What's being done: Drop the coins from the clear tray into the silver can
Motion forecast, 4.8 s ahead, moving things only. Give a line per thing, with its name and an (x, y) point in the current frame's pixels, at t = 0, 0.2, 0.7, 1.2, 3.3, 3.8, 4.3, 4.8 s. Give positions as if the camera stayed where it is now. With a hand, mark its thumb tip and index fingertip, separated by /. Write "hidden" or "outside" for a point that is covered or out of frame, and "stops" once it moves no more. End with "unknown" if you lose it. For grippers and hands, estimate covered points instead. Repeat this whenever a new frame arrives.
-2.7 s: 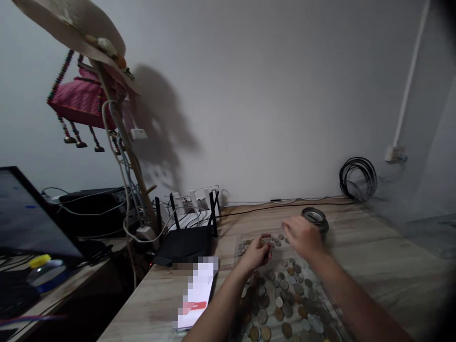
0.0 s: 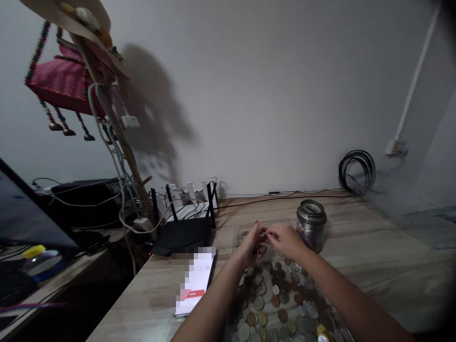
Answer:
left hand: (259, 221)/(272, 230) (255, 224)/(268, 230) (245, 220)/(261, 223) (253, 218)/(271, 223) (301, 334)/(302, 310) unknown
right hand: (271, 231)/(272, 235) (307, 203)/(306, 205) (280, 224)/(274, 221) (277, 225)/(272, 225) outside/(301, 311) (331, 335)/(324, 329) (318, 322)/(317, 315) unknown

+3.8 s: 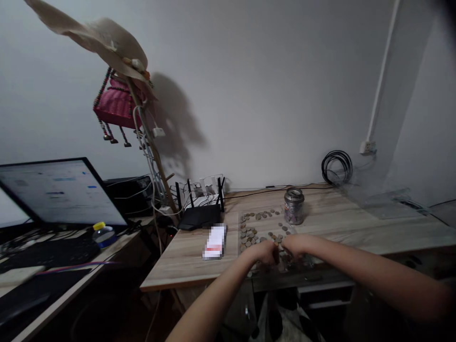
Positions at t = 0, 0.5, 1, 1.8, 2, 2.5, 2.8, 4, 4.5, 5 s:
handful of coins: hidden hidden hidden (258, 213) (256, 215) (258, 216) (257, 218) (263, 226) (263, 227) (257, 217)

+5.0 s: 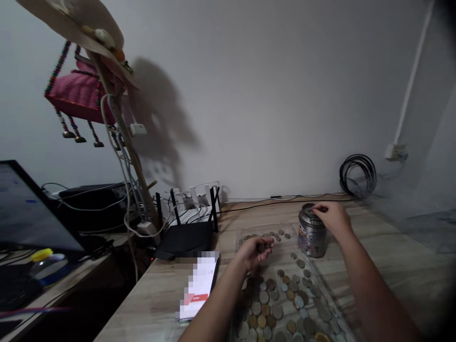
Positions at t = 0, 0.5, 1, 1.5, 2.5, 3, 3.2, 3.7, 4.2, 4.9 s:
right hand: (315, 207)/(315, 208) (267, 247)/(267, 248) (300, 211)/(296, 208) (312, 208)/(309, 204) (317, 209)/(315, 207) (270, 245)/(268, 247) (289, 220)/(286, 221) (315, 207)/(315, 208) (273, 236)/(267, 235) (316, 208)/(315, 208)

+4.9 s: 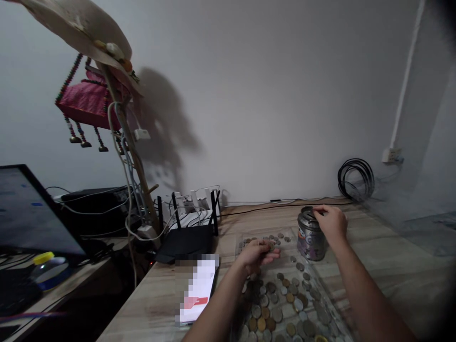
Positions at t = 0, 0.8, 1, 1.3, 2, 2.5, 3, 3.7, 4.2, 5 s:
left hand: (272, 248)/(274, 245) (269, 240)/(274, 245) (268, 240)/(273, 245) (264, 237)/(273, 242) (263, 235)/(271, 241) (261, 235)/(272, 240) (258, 231)/(270, 239) (258, 233)/(271, 239) (259, 229)/(277, 241) (262, 230)/(277, 238)
right hand: (315, 211)/(314, 211) (284, 227)/(280, 227) (305, 213)/(303, 212) (312, 210)/(310, 207) (273, 238)/(269, 241) (316, 213)/(315, 212) (265, 249)/(265, 252) (317, 212)/(318, 215) (265, 254)/(262, 253) (313, 211)/(311, 208)

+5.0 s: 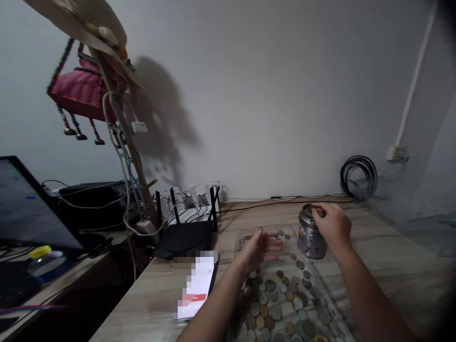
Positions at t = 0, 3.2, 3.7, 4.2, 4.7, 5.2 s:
handful of coins: hidden (284, 298) (275, 271) (262, 239) (264, 249) (270, 247)
left hand: (262, 227)/(277, 235) (293, 294)/(297, 290) (276, 257)/(283, 259) (268, 235)/(271, 230) (273, 236)/(272, 245) (270, 247)/(277, 243)
right hand: (315, 208)/(313, 206) (331, 339)/(332, 335) (272, 258)/(274, 262) (312, 206)/(310, 207) (273, 233)/(268, 231) (314, 208)/(312, 207)

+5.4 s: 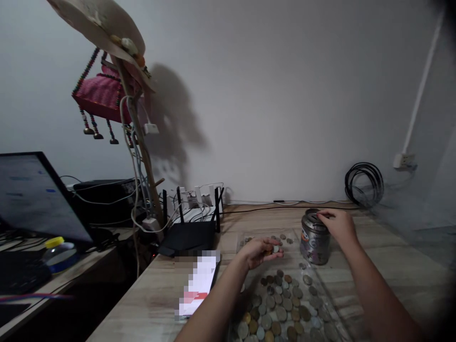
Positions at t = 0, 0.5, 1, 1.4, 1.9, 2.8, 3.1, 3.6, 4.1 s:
gold coin: (268, 252) (270, 250) (271, 248) (320, 211) hidden hidden hidden hidden hidden
silver coin: hidden hidden hidden hidden (277, 246) (320, 214) hidden hidden hidden
silver coin: hidden hidden hidden hidden hidden (272, 247) (276, 245) (275, 245) (318, 215)
left hand: (274, 251)/(279, 245) (278, 243)/(278, 244) (273, 233)/(278, 247) (273, 248)/(277, 242) (276, 246)/(276, 240) (272, 249)/(275, 240) (275, 245)/(276, 238) (278, 243)/(279, 241) (271, 234)/(276, 241)
right hand: (320, 214)/(319, 215) (284, 232)/(283, 234) (273, 248)/(272, 249) (321, 212)/(321, 212) (307, 216)/(303, 213) (322, 214)/(321, 213) (316, 212)/(314, 209) (276, 242)/(273, 243) (320, 211)/(320, 211)

